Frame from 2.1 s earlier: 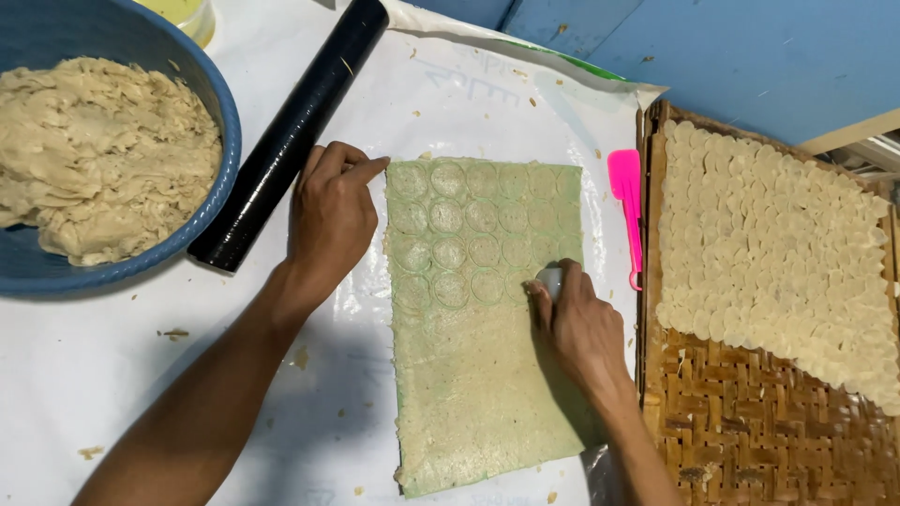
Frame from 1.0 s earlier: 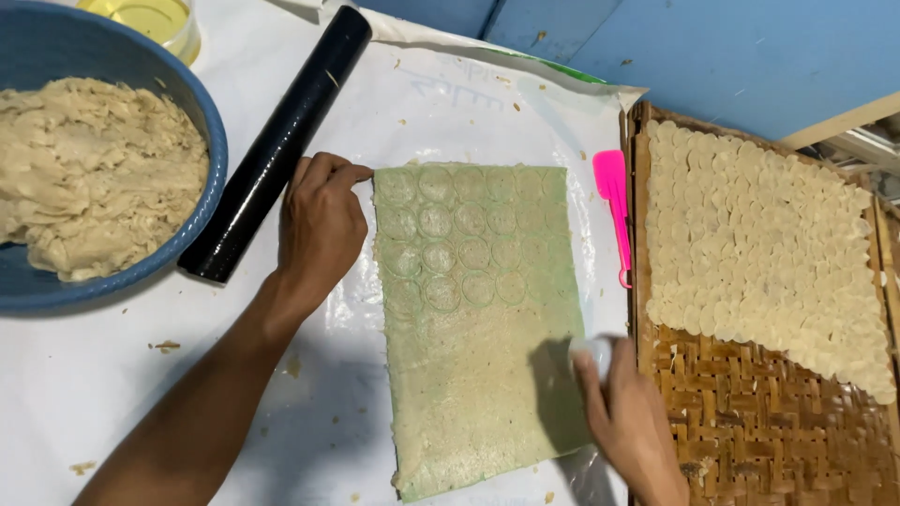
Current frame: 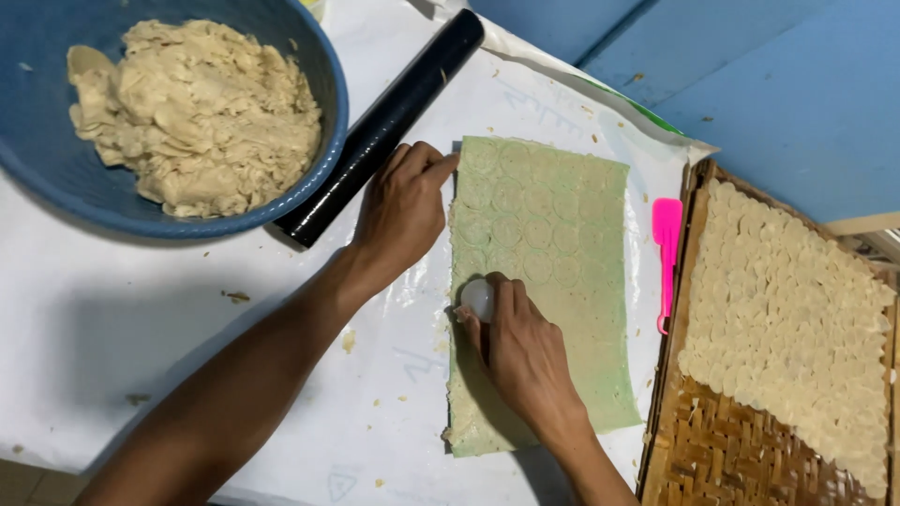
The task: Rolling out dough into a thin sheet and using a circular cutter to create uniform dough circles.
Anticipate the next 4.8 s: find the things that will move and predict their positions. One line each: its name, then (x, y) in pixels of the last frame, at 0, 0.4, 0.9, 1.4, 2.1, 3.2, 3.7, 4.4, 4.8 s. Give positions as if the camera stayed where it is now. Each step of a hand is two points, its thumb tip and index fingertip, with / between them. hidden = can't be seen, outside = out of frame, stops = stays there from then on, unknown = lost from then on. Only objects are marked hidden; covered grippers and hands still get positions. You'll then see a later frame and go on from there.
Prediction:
small translucent white round cutter: (478, 299) (461, 292) (526, 302) (500, 290) (546, 318) (562, 310) (569, 309) (611, 315) (594, 314)
right hand: (466, 309)/(496, 278) (445, 302)/(483, 271) (515, 306)/(538, 288) (481, 290)/(512, 292) (534, 325)/(555, 307) (555, 311)/(569, 300) (557, 310)/(573, 300) (602, 316)/(616, 305) (581, 317)/(600, 300)

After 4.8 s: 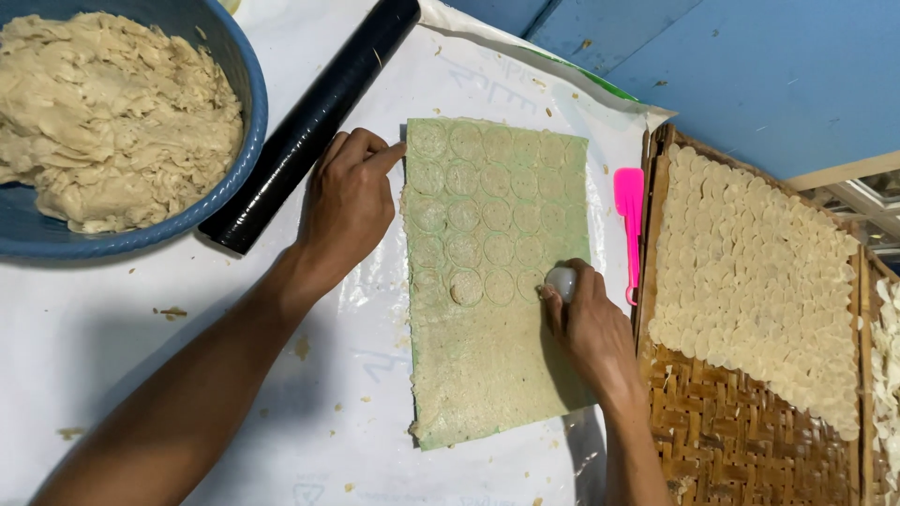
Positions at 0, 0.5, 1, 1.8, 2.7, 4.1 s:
small translucent white round cutter: (561, 282) (561, 278) (591, 291) (558, 373) (431, 276) (461, 277)
left hand: (376, 167)/(403, 150) (374, 169)/(401, 150) (375, 170)/(403, 150) (368, 167)/(394, 148) (369, 167)/(387, 137) (371, 165)/(398, 141)
right hand: (547, 286)/(566, 267) (549, 278)/(568, 272) (581, 295)/(597, 277) (553, 382)/(561, 359) (416, 288)/(443, 255) (446, 293)/(471, 264)

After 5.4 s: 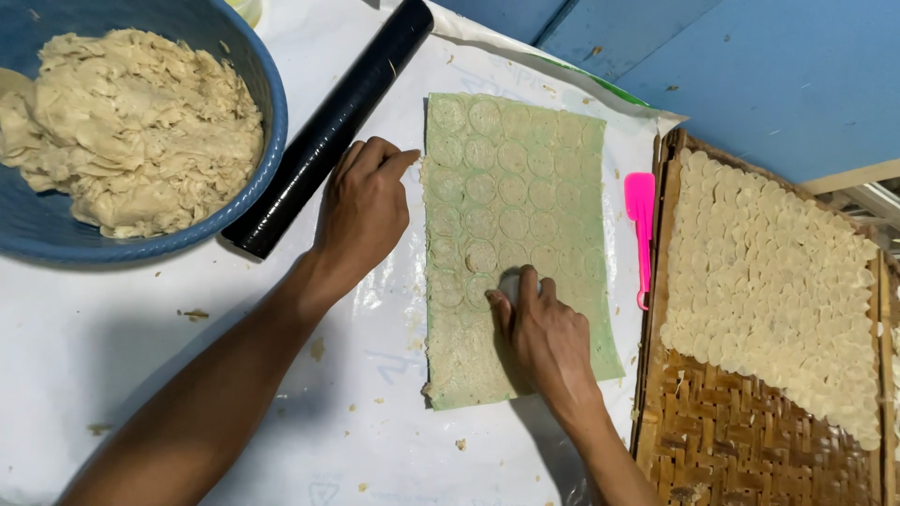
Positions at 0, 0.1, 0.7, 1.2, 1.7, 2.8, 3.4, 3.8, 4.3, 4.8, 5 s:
small translucent white round cutter: (510, 287) (508, 291) (556, 300) (541, 285) (588, 305) (617, 298) (594, 294) (561, 390) (497, 398) (445, 282) (442, 279)
right hand: (495, 297)/(522, 281) (495, 302)/(518, 284) (542, 307)/(566, 287) (527, 292)/(553, 283) (574, 316)/(593, 293) (608, 303)/(625, 287) (586, 300)/(601, 292) (554, 398)/(565, 372) (489, 404)/(506, 376) (432, 293)/(458, 267) (432, 285)/(460, 268)

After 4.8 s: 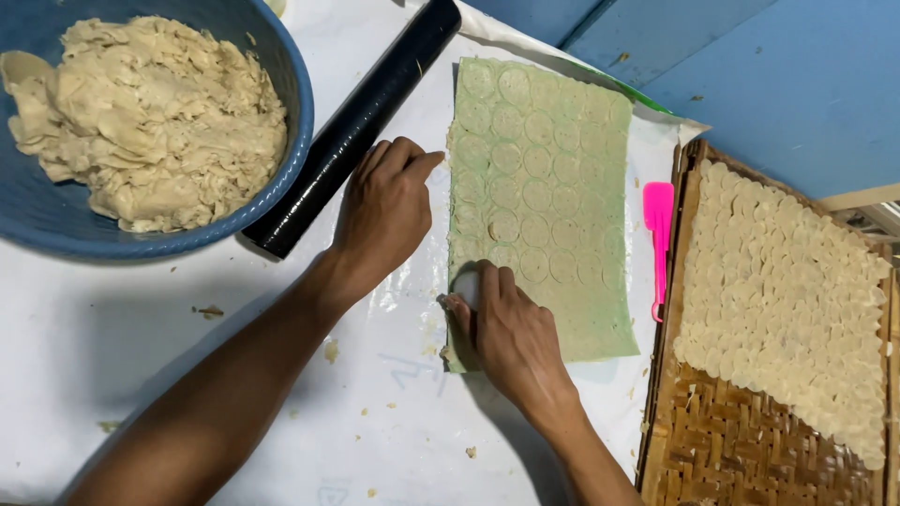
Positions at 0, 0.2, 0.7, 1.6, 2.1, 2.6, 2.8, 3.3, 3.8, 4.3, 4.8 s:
small translucent white round cutter: (467, 287) (463, 283) (522, 290) (506, 293) (542, 301) (539, 294) (539, 299) (573, 310) (567, 302) (617, 305) (601, 304)
right hand: (454, 298)/(480, 272) (453, 290)/(481, 273) (513, 299)/(532, 281) (493, 304)/(513, 287) (533, 310)/(551, 289) (523, 301)/(551, 291) (527, 307)/(545, 290) (565, 320)/(580, 297) (556, 306)/(576, 296) (610, 308)/(625, 295) (590, 306)/(608, 303)

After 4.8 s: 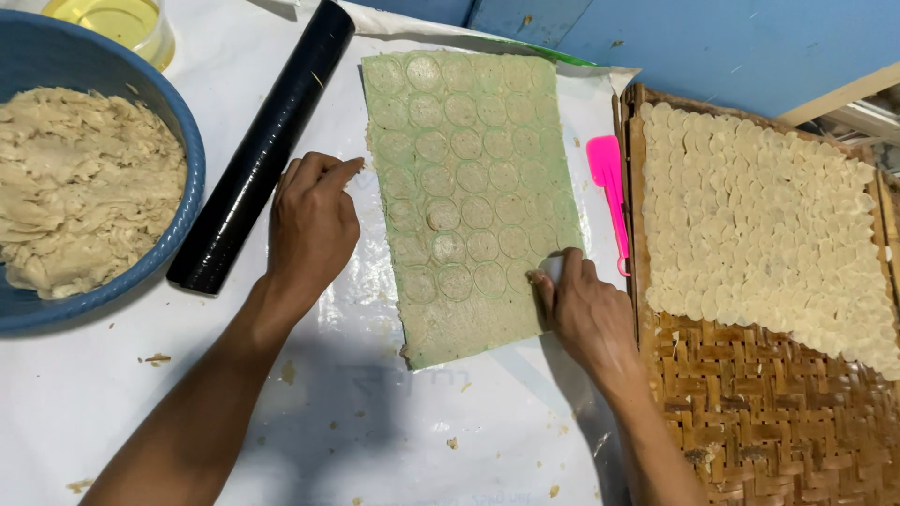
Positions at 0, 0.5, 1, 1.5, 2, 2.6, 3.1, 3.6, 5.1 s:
small translucent white round cutter: (553, 268) (550, 271) (588, 272) (583, 266) (476, 393) (429, 310) (397, 288) (439, 279) (475, 302)
right hand: (540, 273)/(562, 265) (538, 280)/(555, 266) (575, 284)/(597, 263) (569, 270)/(594, 269) (464, 405)/(480, 370) (416, 326)/(447, 286) (382, 295)/(417, 275) (433, 290)/(445, 266) (459, 312)/(488, 284)

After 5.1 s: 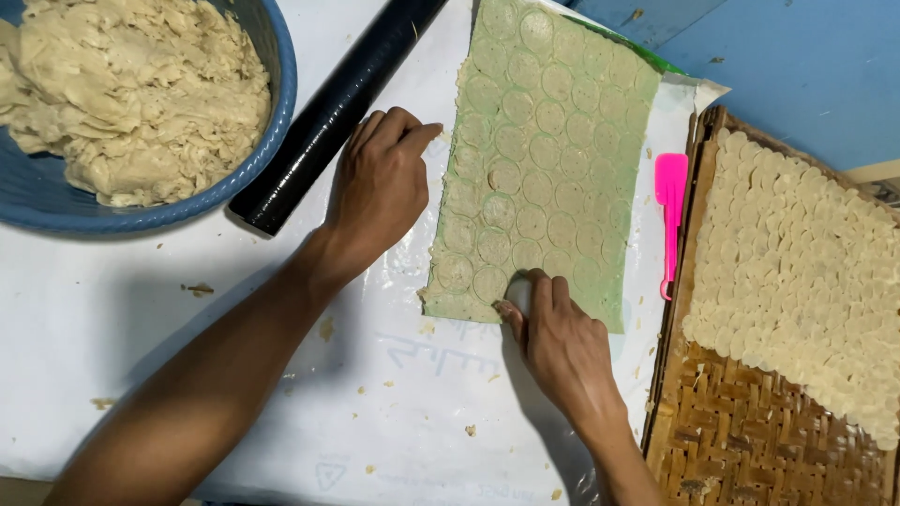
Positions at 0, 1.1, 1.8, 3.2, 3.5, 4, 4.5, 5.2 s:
small translucent white round cutter: (520, 294) (549, 302) (617, 315) (630, 328) (603, 388) (611, 397) stops
left hand: (406, 156)/(434, 129) (406, 153)/(435, 129) (407, 155)/(441, 132) (410, 155)/(443, 125) (423, 144)/(446, 116) (487, 68)/(491, 63) (476, 101)/(478, 99) (472, 161)/(470, 156)
right hand: (505, 300)/(536, 278) (538, 304)/(566, 296) (608, 322)/(629, 297) (623, 327)/(650, 316) (591, 396)/(621, 378) (576, 422)/(631, 404) (576, 434)/(624, 425) (567, 442)/(616, 431)

